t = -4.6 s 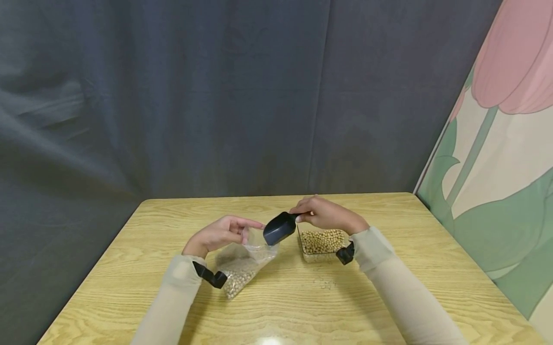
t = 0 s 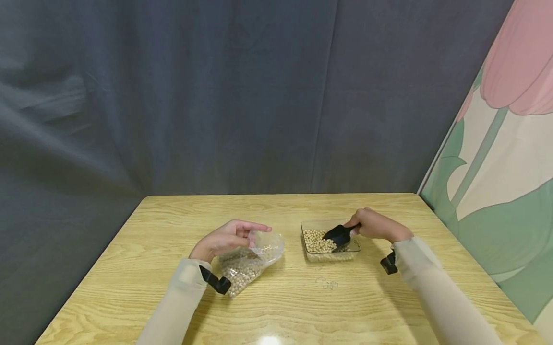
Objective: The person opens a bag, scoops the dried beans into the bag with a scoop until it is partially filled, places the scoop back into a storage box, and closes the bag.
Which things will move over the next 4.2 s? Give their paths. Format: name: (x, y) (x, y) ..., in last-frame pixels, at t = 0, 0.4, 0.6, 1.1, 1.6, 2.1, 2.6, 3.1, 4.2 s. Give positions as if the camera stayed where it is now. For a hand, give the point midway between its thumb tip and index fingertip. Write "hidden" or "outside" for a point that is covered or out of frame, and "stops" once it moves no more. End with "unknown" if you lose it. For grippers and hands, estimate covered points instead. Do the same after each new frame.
black plastic scoop: (338, 236) (336, 236) (334, 236) (330, 237) (325, 239) stops
right hand: (353, 229) (351, 228) (350, 228) (346, 232) (341, 236) (340, 234) (341, 232) (342, 231) (344, 228)

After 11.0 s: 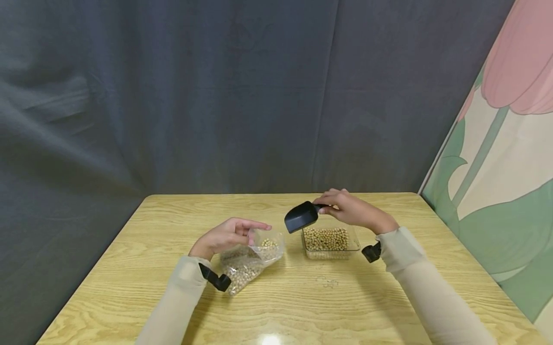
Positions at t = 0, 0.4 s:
black plastic scoop: (302, 217) (321, 211)
right hand: (323, 210) (341, 206)

